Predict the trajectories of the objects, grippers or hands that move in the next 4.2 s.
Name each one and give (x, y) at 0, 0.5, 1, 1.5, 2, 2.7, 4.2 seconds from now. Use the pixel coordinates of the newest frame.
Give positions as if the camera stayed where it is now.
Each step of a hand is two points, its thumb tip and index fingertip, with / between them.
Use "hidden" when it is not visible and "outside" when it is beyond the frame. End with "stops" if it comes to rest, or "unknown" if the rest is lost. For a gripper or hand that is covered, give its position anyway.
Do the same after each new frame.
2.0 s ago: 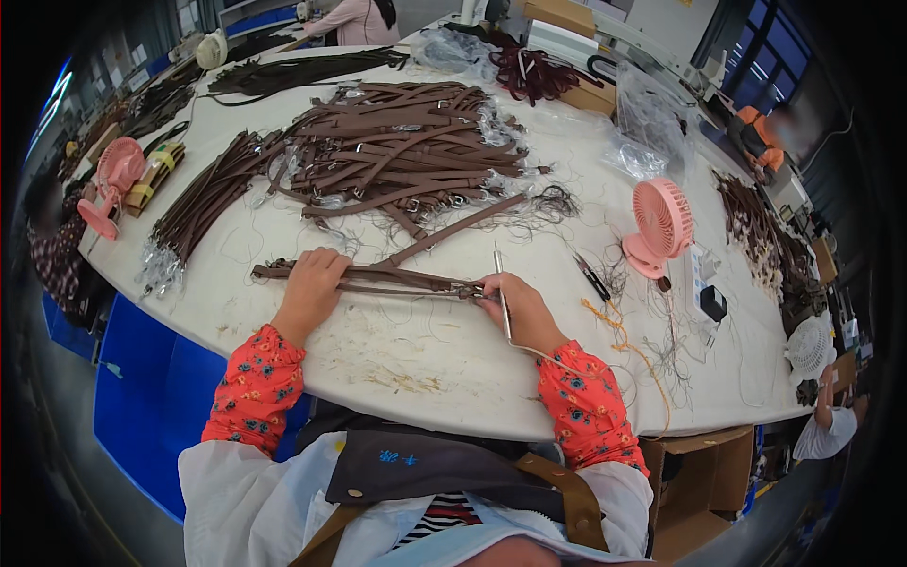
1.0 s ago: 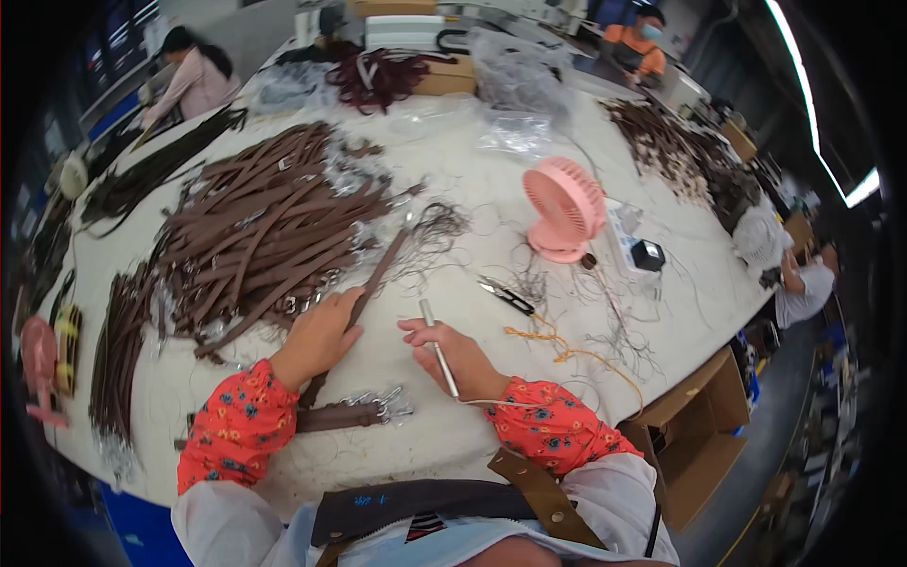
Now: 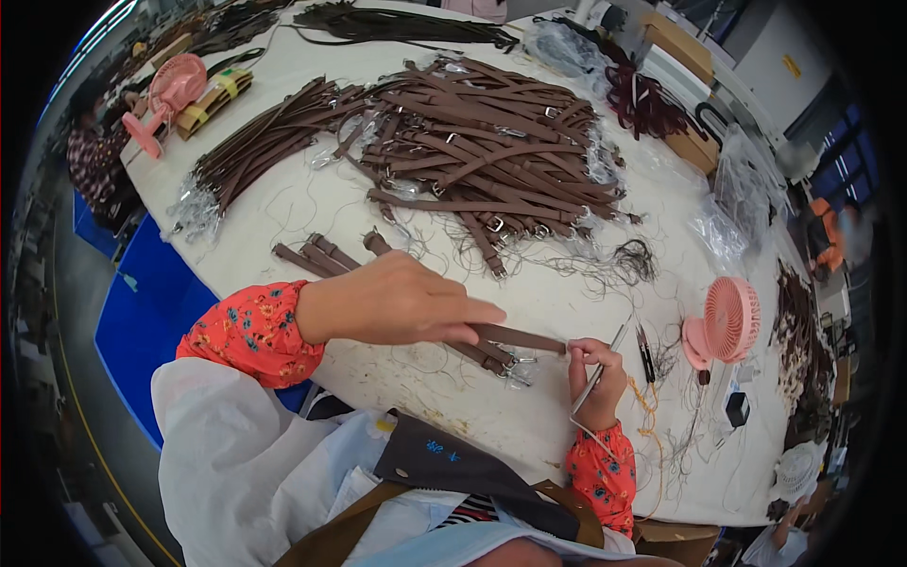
corded metal heating pen: (598, 371) (557, 375) (553, 374) (560, 371) (580, 365) (553, 371) (589, 364)
brown leather strap with clasp: (475, 329) (406, 296) (406, 296) (406, 296) hidden hidden hidden
brown leather strap with clasp: hidden (365, 182) (353, 135) (440, 152) (464, 295) (434, 321) (429, 329)
left hand: (460, 326)/(493, 317) (385, 227)/(394, 207) (368, 147)/(361, 141) (501, 169)/(493, 161) (531, 349)/(530, 334) (454, 291)/(474, 278) outside
right hand: (569, 353)/(589, 356) (526, 375)/(538, 363) (525, 373)/(535, 363) (532, 365)/(544, 356) (549, 356)/(575, 346) (531, 365)/(532, 350) (574, 344)/(574, 334)

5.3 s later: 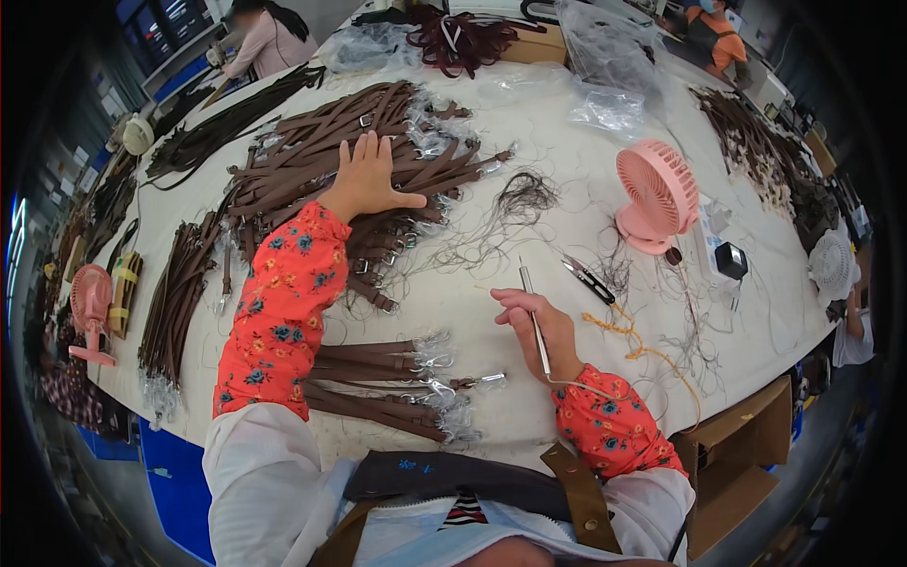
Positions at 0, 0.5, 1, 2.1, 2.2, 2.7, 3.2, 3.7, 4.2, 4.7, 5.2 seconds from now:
corded metal heating pen: (536, 323) (541, 320) (557, 312) (554, 305) (554, 307) (566, 306) (561, 307) (473, 290) (479, 314) (546, 299) (460, 299)
large bunch of brown straps: (354, 184) (371, 167) (284, 71) (339, 315) (341, 309) (302, 224) (352, 341) (335, 361) (328, 384) stops
brown leather strap with clasp: hidden hidden hidden hidden hidden hidden hidden (328, 320) (319, 295) (345, 318) (335, 324)
left hand: (419, 204)/(379, 138) (397, 177)/(395, 144) (283, 79)/(263, 40) (327, 316)/(356, 252) (333, 320)/(357, 274) (259, 236)/(281, 174) (332, 343)/(365, 294) (363, 377)/(376, 329) (342, 299)/(341, 294) (356, 330)/(364, 311) (316, 327)/(302, 331)
right hand: (514, 310)/(506, 301) (519, 307)/(512, 296) (540, 296)/(529, 285) (537, 290)/(525, 282) (537, 292)/(525, 284) (548, 288)/(538, 277) (541, 291)/(533, 281) (451, 290)/(447, 277) (458, 310)/(461, 304) (515, 280)/(516, 273) (431, 313)/(436, 297)

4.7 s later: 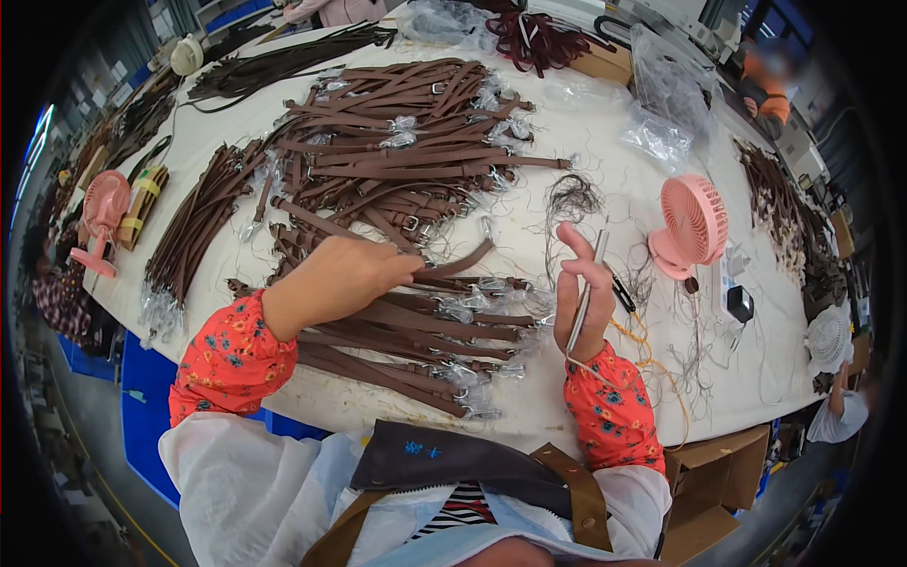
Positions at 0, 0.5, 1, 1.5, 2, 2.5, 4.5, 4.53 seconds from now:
corded metal heating pen: (587, 291) (504, 274) (511, 304) (500, 311) (504, 311) (506, 308) (527, 262) (521, 264)
large bunch of brown straps: hidden hidden hidden (403, 159) (403, 159) (421, 148) (392, 263) (391, 264)
left hand: (398, 281)/(411, 264) (356, 270)/(340, 271) (387, 251)/(400, 228) (381, 304)/(378, 296) (431, 174)/(429, 118) (423, 159)/(434, 136) (391, 251)/(397, 207) (397, 253)/(399, 210)
right hand: (561, 267)/(566, 260) (474, 281)/(481, 268) (488, 297)/(484, 285) (486, 303)/(486, 295) (489, 303)/(484, 285) (484, 300)/(485, 278) (525, 260)/(511, 246) (521, 263)/(506, 248)

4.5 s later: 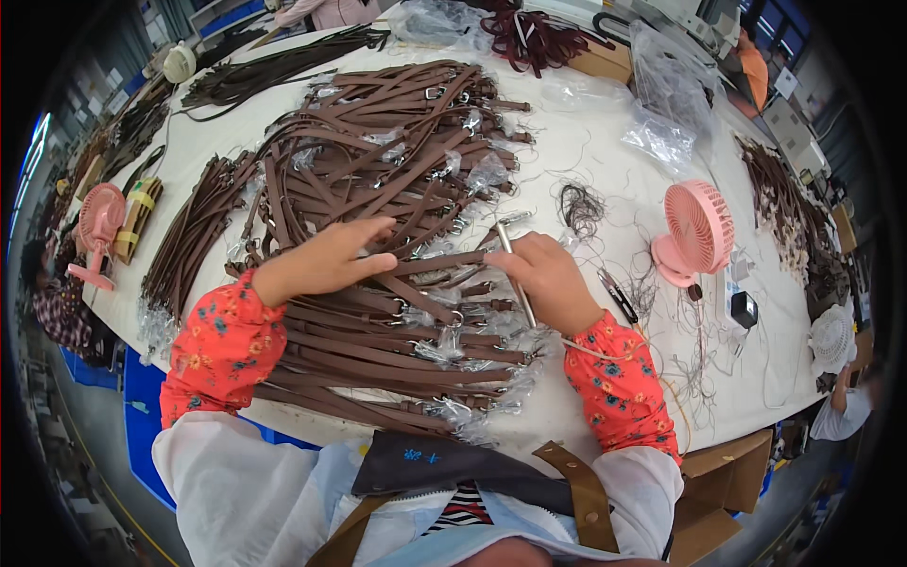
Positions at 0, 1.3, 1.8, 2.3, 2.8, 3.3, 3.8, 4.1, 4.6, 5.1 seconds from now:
corded metal heating pen: (517, 275) (500, 286) (500, 287) (502, 288) (500, 289) (534, 269) (526, 278) (517, 284) (513, 281) (553, 260)
large bunch of brown straps: (383, 281) (351, 304) (351, 304) (351, 304) (351, 304) hidden hidden hidden hidden hidden
brown leather strap with clasp: hidden hidden (308, 228) (292, 199) (213, 181) (328, 264) (375, 307) (362, 312) hidden hidden
brown leather strap with clasp: hidden hidden hidden hidden hidden hidden hidden hidden (262, 198) (281, 187)
left hand: (389, 269)/(390, 223) (248, 240)/(276, 218) (296, 235)/(317, 218) (302, 216)/(307, 200) (169, 95)/(181, 89) (409, 278)/(428, 259) (457, 360)/(484, 321) (311, 247)/(350, 227) (264, 222)/(268, 200) (293, 200)/(297, 196)
right hand: (518, 274)/(502, 259) (484, 281)/(480, 271) (483, 281)/(481, 271) (486, 280)/(483, 271) (485, 280)/(482, 272) (516, 252)/(507, 242) (504, 261)/(494, 253) (495, 269)/(489, 261) (494, 268)/(488, 259) (526, 243)/(508, 209)

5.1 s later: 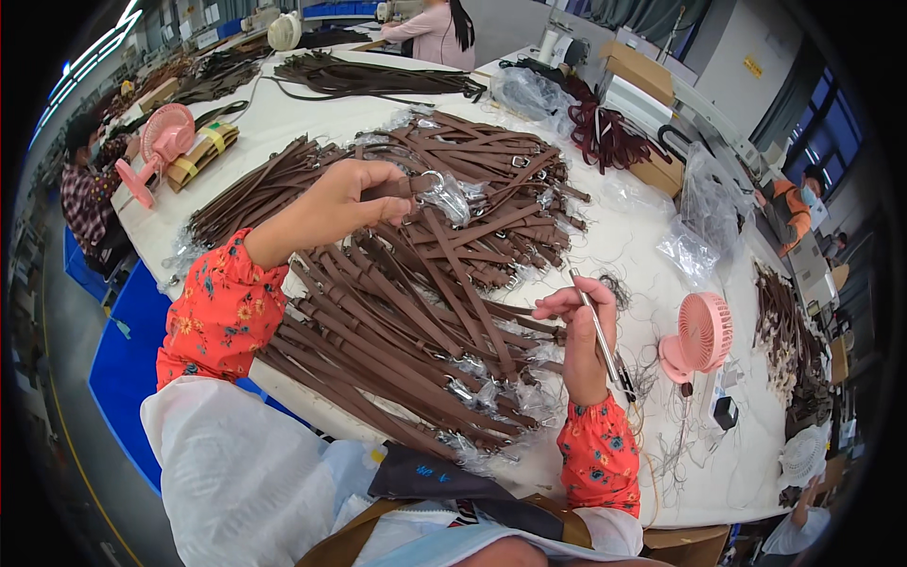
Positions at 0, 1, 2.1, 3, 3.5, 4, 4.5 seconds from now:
corded metal heating pen: (595, 326) (613, 362) (601, 382) (611, 387) (559, 350) (491, 245) (481, 230)
brown leather strap with clasp: (390, 190) (464, 346) (445, 334) hidden hidden hidden hidden
brown leather strap with clasp: hidden hidden (357, 174) (449, 121) (427, 115) (469, 116) (475, 118)
left hand: (407, 206)/(407, 205) (484, 363)/(497, 345) (347, 158)/(356, 150) outside (410, 26)/(448, 17) (445, 47)/(482, 40) (450, 53)/(489, 47)
right hand: (581, 307)/(571, 278) (603, 337)/(589, 325) (593, 362)/(584, 350) (609, 363)/(598, 349) (536, 331)/(526, 304) (455, 223)/(443, 199) (451, 208)/(442, 193)

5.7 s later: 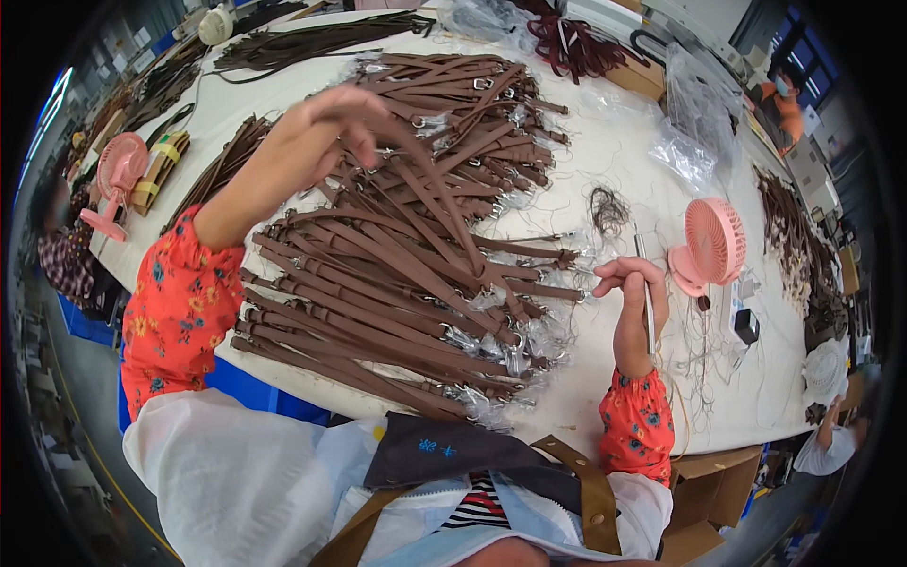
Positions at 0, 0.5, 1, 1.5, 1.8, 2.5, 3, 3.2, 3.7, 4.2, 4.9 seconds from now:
corded metal heating pen: (646, 295) (614, 312) (612, 314) (623, 315) (624, 314) (641, 298) (655, 314) (650, 311) (649, 318) (644, 330) (642, 322)
brown leather strap with clasp: (418, 163) (399, 258) (399, 258) hidden hidden hidden hidden hidden hidden hidden hidden
brown leather strap with clasp: hidden hidden (353, 167) (279, 122) (255, 126) (343, 1) (405, 236) stops
brown leather strap with clasp: hidden hidden hidden hidden hidden hidden hidden (266, 173) (272, 140) (433, 57) (475, 68)
left hand: (338, 132)/(382, 117) (343, 224)/(369, 199) (365, 142)/(363, 135) outside outside outside (297, 212)/(292, 201) (272, 182)/(263, 165) (269, 136)/(274, 148) (444, 59)/(435, 58) (500, 78)/(480, 71)
right hand: (632, 274)/(619, 259) (599, 293)/(587, 279) (599, 294)/(586, 285) (611, 294)/(598, 282) (615, 294)/(598, 285) (633, 280)/(619, 250) (656, 293)/(642, 272) (647, 293)/(636, 274) (648, 300)/(635, 281) (643, 303)/(627, 289) (637, 309)/(622, 293)

